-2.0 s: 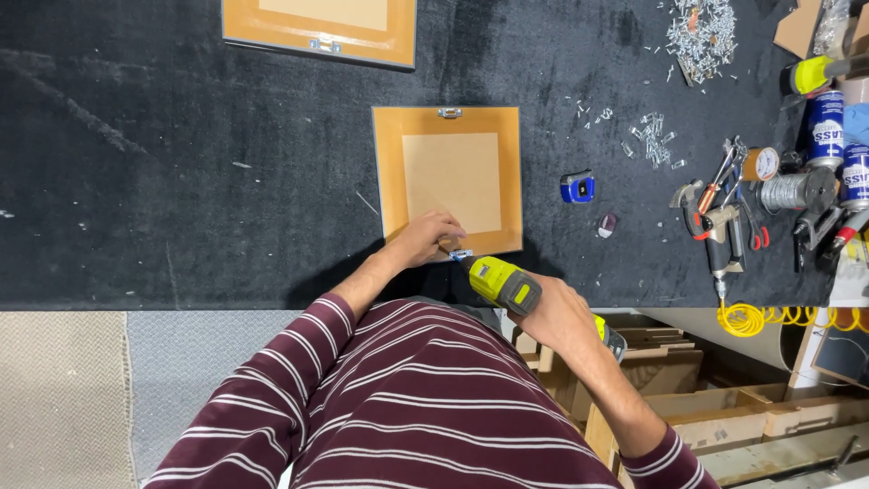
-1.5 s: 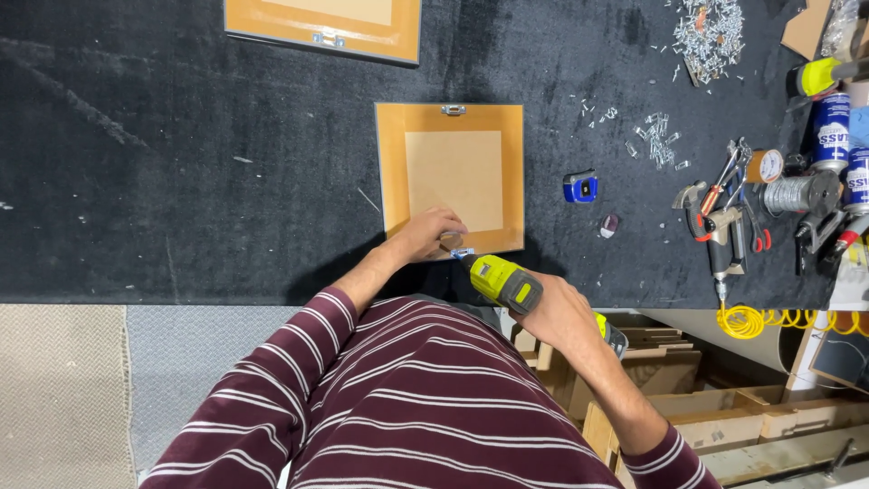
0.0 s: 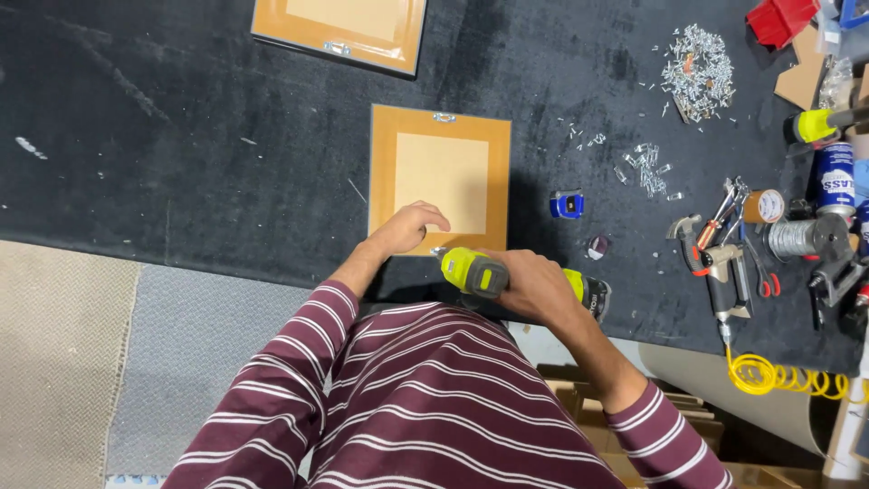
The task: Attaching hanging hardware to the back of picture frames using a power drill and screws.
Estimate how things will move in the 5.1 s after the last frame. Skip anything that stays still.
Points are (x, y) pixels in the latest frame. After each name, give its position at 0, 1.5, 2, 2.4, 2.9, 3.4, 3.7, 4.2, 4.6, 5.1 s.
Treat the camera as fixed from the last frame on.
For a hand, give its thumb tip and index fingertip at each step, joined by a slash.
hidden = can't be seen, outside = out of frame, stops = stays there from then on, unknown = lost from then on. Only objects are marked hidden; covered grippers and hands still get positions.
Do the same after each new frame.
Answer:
black picture frame with brown paper backing: (440, 181) (477, 242) (382, 146) (163, 140) outside outside outside outside outside outside
left hand: (420, 225)/(448, 230) (507, 301)/(497, 290) (134, 59)/(192, 48) outside outside outside outside outside outside outside

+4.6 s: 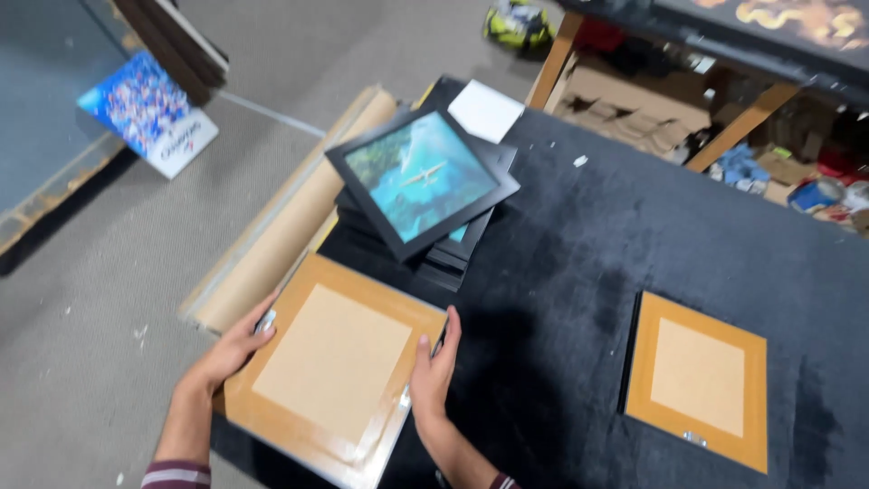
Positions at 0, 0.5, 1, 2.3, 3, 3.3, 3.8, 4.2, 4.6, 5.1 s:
black picture frame with brown paper backing: (333, 361) (303, 346) (326, 316) (326, 316) (326, 316) hidden hidden hidden hidden hidden
black picture frame with brown paper backing: (698, 378) (698, 378) (698, 378) outside outside outside outside stops
left hand: (275, 326)/(281, 292) (258, 322)/(263, 295) (413, 465)/(418, 445) outside outside outside outside outside outside outside
right hand: (427, 339)/(452, 312) (413, 349)/(439, 303) (705, 447)/(721, 439) outside outside outside outside outside outside outside

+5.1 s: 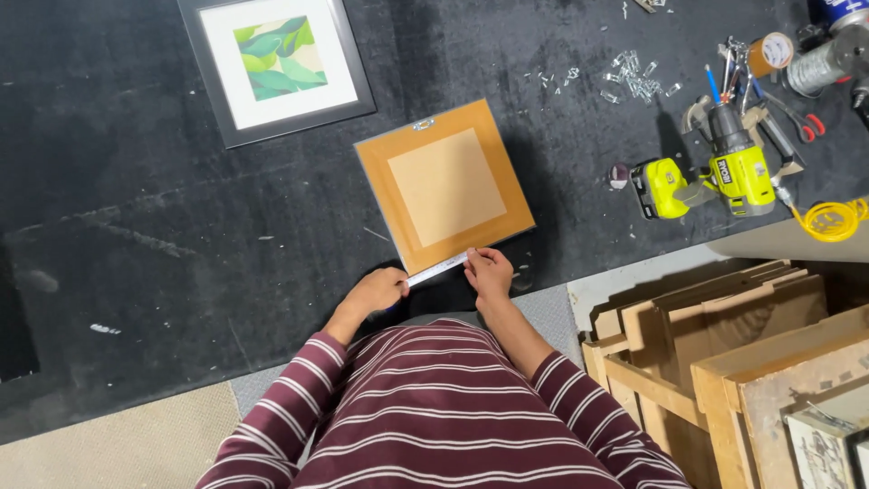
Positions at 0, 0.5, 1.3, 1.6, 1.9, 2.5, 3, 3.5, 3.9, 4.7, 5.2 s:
blue tape measure: (390, 303) (388, 307) (399, 324) (362, 285) (336, 215) (362, 219) (325, 220) (307, 217) stops
small metal hanger bracket: hidden hidden hidden hidden hidden hidden hidden hidden (622, 60) (482, 247) (483, 245)
left hand: (404, 286)/(409, 295) (406, 284)/(411, 292) (417, 300)/(419, 311) (367, 249)/(368, 261) (346, 210)/(341, 219) (385, 216)/(357, 205) (352, 222)/(321, 203) (365, 215)/(325, 190) (359, 267)/(327, 246) (485, 255)/(481, 238) (479, 253)/(476, 245)
right hand: (469, 251)/(476, 251) (470, 252)/(475, 249) (484, 273)/(484, 270) (414, 330)/(408, 326) (418, 372)/(425, 369) (591, 112)/(594, 97) (633, 76)/(638, 58) (619, 81)/(624, 70) (619, 77)/(623, 72) (492, 242)/(487, 234) (494, 245)/(491, 237)

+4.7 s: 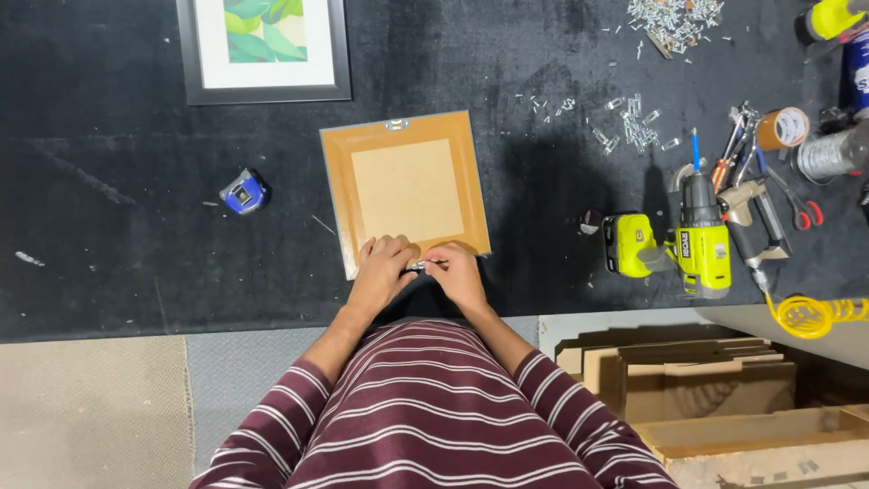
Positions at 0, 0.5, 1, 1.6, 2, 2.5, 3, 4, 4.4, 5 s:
small silver screw: hidden hidden hidden hidden hidden hidden (557, 110) (424, 194) (429, 189) (429, 189)
left hand: (416, 275)/(417, 256) (411, 270)/(411, 261) (408, 271)/(409, 264) (408, 271)/(407, 265) (409, 272)/(407, 261) (395, 233)/(394, 233) (403, 210)/(403, 210) (397, 233)/(400, 221) (441, 266)/(431, 266) (406, 273)/(416, 268)
right hand: (426, 263)/(423, 254) (426, 266)/(424, 257) (425, 266)/(424, 259) (428, 265)/(425, 259) (458, 244)/(457, 234) (563, 134)/(569, 120) (556, 119)/(553, 110) (425, 198)/(423, 192) (439, 255)/(440, 254) (596, 279)/(633, 285)

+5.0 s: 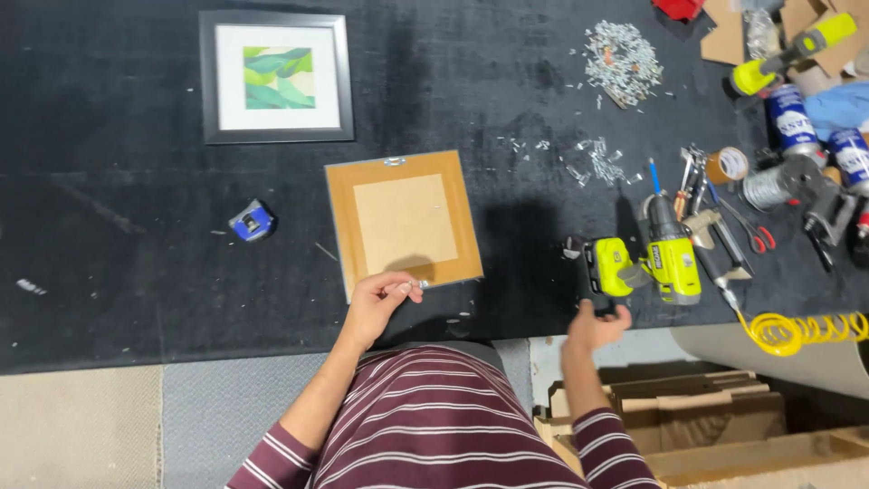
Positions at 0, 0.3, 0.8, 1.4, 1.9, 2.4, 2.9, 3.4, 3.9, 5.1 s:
lime green cordless drill with blue bit: (673, 265) (670, 267) (649, 274) (659, 268) (648, 280) (652, 273) (644, 276) (627, 273) (521, 310) (519, 302)
small silver screw: hidden hidden hidden hidden hidden (522, 143) (517, 163) (415, 227) (383, 231) (396, 243)
left hand: (413, 285)/(423, 279) (402, 291)/(405, 282) (396, 277)/(406, 272) (484, 192)/(482, 195) (520, 140)/(529, 128) (512, 149)/(515, 151) (517, 160)/(522, 161) (414, 223)/(418, 223) (380, 226)/(379, 226) (395, 248)/(399, 239)
right hand: (584, 299)/(618, 302) (621, 256)/(648, 267) (610, 255)/(634, 269) (620, 246)/(616, 259) (619, 264)/(609, 272) (619, 256)/(609, 260) (608, 262)/(601, 273) (587, 274)/(599, 274) (497, 323)/(503, 300) (499, 332)/(507, 312)

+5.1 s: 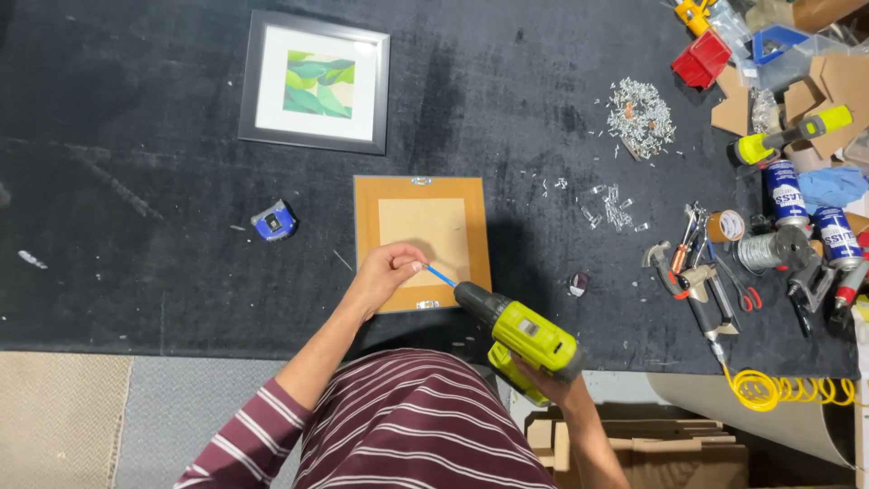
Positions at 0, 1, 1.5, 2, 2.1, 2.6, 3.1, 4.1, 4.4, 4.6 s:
lime green cordless drill with blue bit: (534, 337) (488, 314) (485, 313) (474, 316) (473, 313) stops
small silver screw: (422, 265) (437, 305) (437, 305) hidden hidden hidden hidden hidden hidden hidden
left hand: (421, 270)/(425, 262) (421, 311)/(446, 302) (423, 311)/(445, 303) (428, 301)/(442, 280) (429, 299)/(439, 272) stops
right hand: (509, 364)/(517, 344) (491, 345)/(503, 326) (487, 341)/(500, 320) (476, 345)/(485, 319) (476, 342)/(484, 317) (475, 337)/(484, 311) (475, 339)/(481, 310) (477, 336)/(483, 305) stops

